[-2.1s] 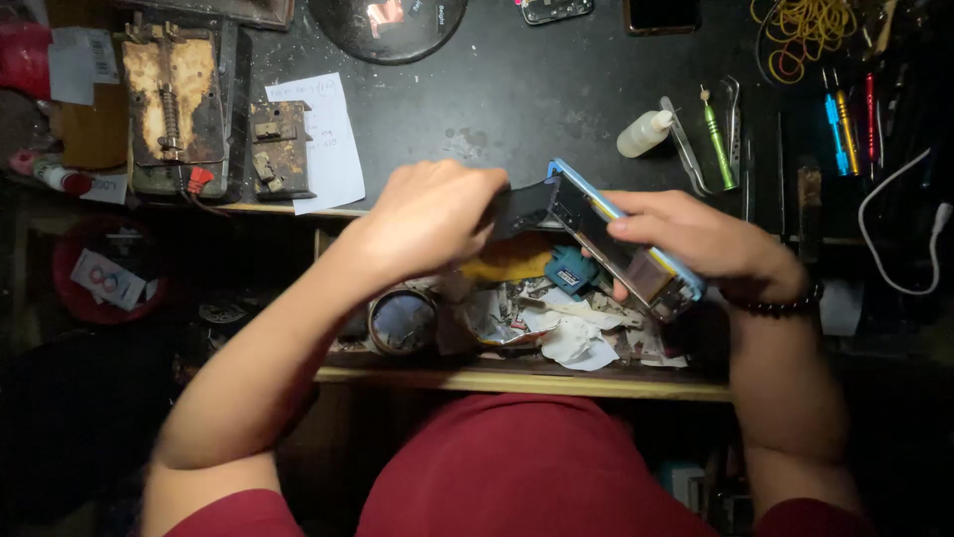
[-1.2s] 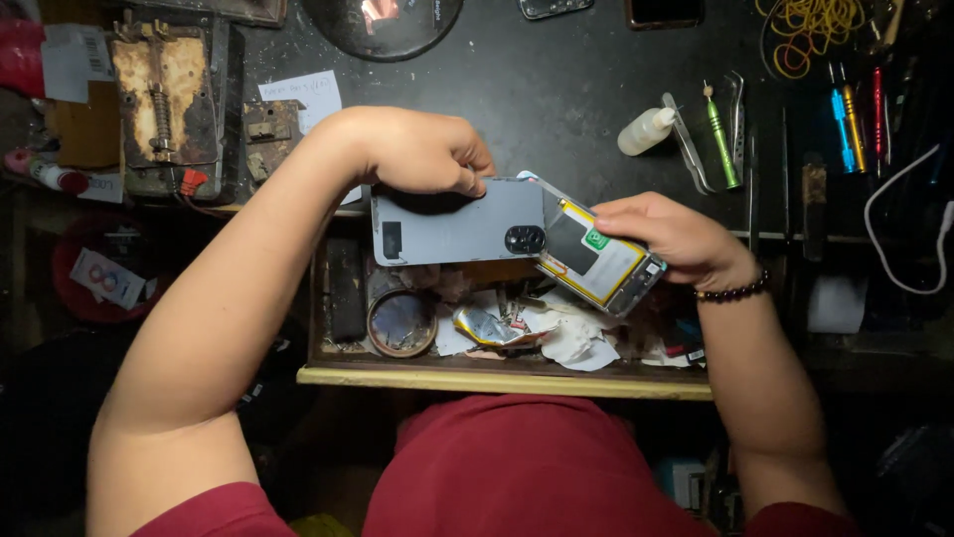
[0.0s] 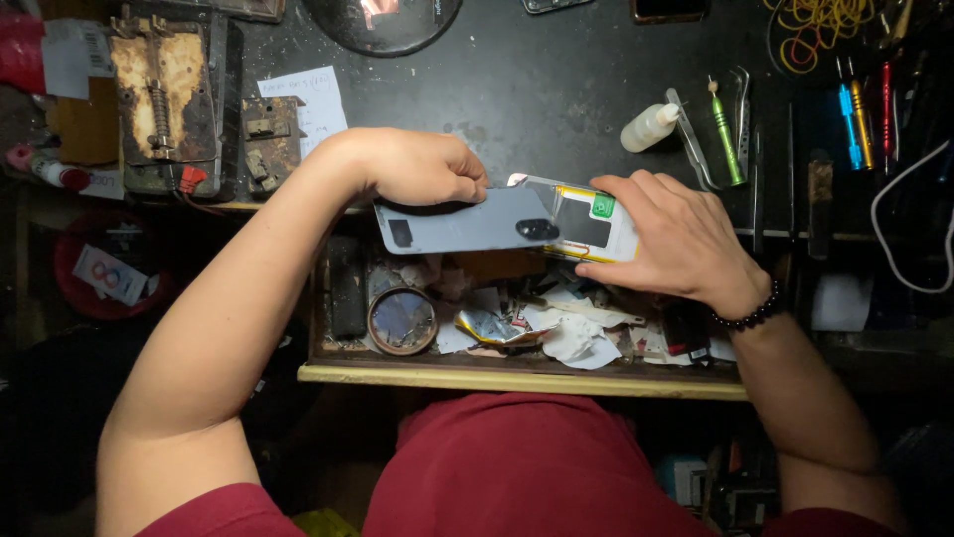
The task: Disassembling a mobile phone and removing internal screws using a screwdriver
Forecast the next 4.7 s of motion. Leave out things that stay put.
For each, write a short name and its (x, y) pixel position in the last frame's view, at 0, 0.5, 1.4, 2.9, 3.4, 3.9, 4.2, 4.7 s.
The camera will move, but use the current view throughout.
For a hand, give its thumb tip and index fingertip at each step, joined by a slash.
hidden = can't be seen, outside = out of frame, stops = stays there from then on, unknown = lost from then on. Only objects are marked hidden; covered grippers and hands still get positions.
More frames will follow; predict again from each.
gray phone back cover: (465, 222) (495, 220) (477, 199) (472, 191) (482, 186) stops
opened phone body with exposed battery: (586, 222) (589, 213) (582, 197) stops
left hand: (478, 189)/(463, 211) (513, 285)/(481, 202) (469, 245)/(463, 170) (460, 237)/(481, 147) (476, 236)/(477, 146) (464, 234)/(489, 146) (465, 234)/(489, 145) (471, 229)/(483, 146)
right hand: (585, 268)/(593, 181) (579, 255)/(600, 174) (569, 238)/(596, 161) (812, 125)/(819, 96) outside outside outside unknown

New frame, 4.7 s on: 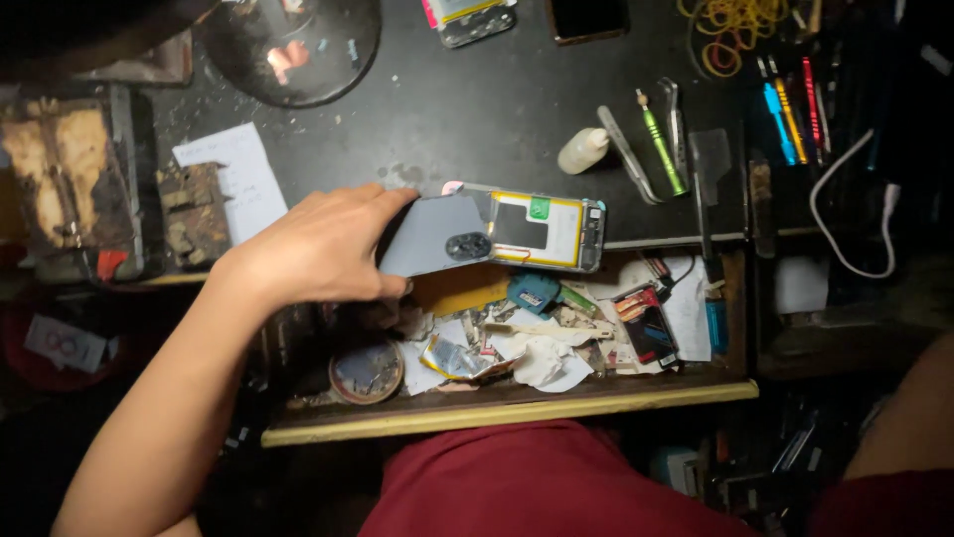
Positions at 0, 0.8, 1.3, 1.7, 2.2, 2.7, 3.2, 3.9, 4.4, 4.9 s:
green-handled scissors: hidden (608, 336) (558, 224) (553, 219) (537, 219) (529, 219) (526, 222) (519, 220) (511, 216) (511, 216)

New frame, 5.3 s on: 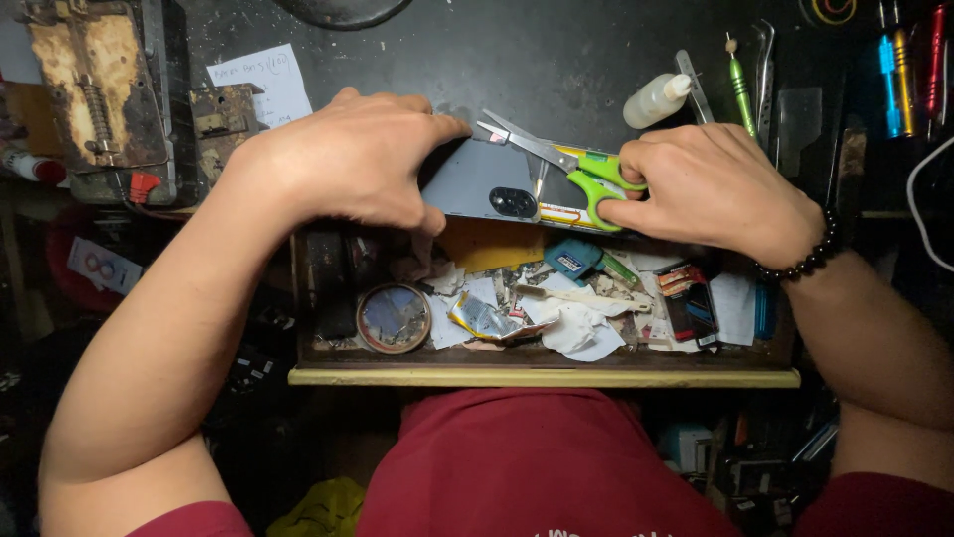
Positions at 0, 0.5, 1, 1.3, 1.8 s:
gray phone back cover: (458, 178) (458, 181) (454, 182) (451, 181) (440, 184)

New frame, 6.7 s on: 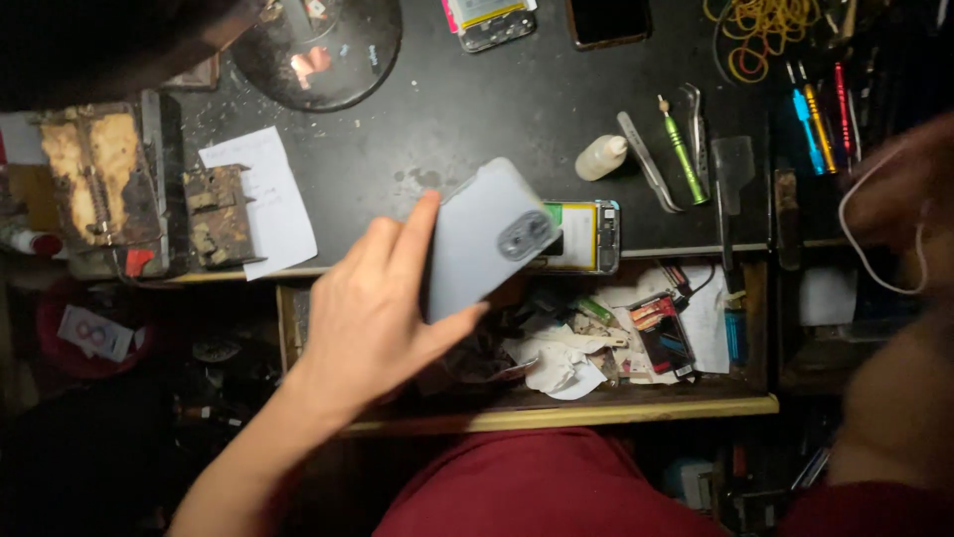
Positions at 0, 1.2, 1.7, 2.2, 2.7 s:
gray phone back cover: (470, 248) (505, 344) (506, 350) (511, 356) (510, 366)
left hand: (477, 310)/(432, 196) (476, 287)/(482, 258) (480, 279)/(481, 264) (477, 285)/(476, 267) (465, 286)/(472, 279)

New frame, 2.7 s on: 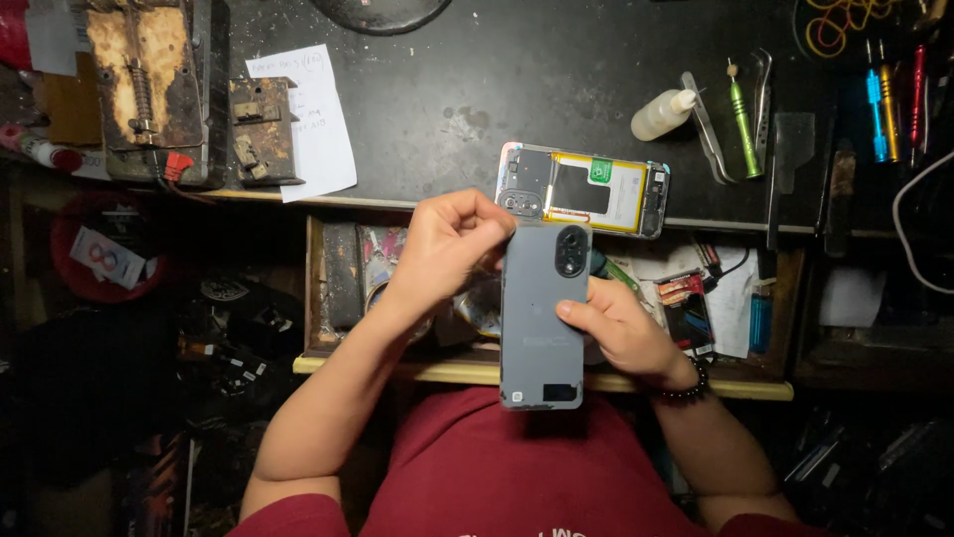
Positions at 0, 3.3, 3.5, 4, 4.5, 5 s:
gray phone back cover: (546, 315) (508, 212) (512, 213) (506, 244) (502, 244) (507, 256)
left hand: (509, 229)/(517, 223) (470, 159)/(480, 167) (476, 162)/(483, 180) (510, 177)/(512, 187) (502, 168)/(496, 189) (520, 189)/(504, 216)
right hand: (557, 306)/(553, 323) outside outside (556, 171)/(542, 182) (551, 183)/(547, 181) (551, 189)/(547, 191)

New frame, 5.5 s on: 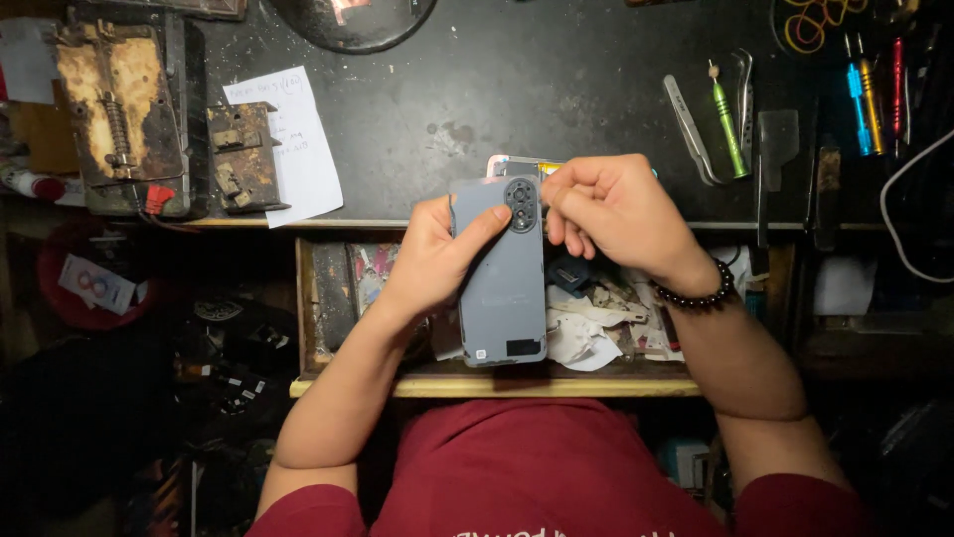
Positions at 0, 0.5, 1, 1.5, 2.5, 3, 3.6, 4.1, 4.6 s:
gray phone back cover: (499, 272) (501, 275) (493, 278) (491, 269) (492, 285) (458, 232) (466, 211) (524, 147) (527, 142)
left hand: (506, 203)/(495, 230) (514, 209)/(503, 234) (507, 209)/(494, 228) (503, 206)/(489, 231) (511, 222)/(494, 245) (451, 164)/(445, 192) (443, 159)/(453, 175) (508, 246)/(512, 257) (510, 246)/(516, 257)
right hand: (553, 198)/(536, 208) (552, 200)/(544, 205) (569, 167)/(567, 174) (564, 220)/(548, 214) (581, 161)/(585, 179) (584, 258)/(591, 293) (542, 275)/(529, 285) (583, 229)/(572, 247) (588, 228)/(574, 240)

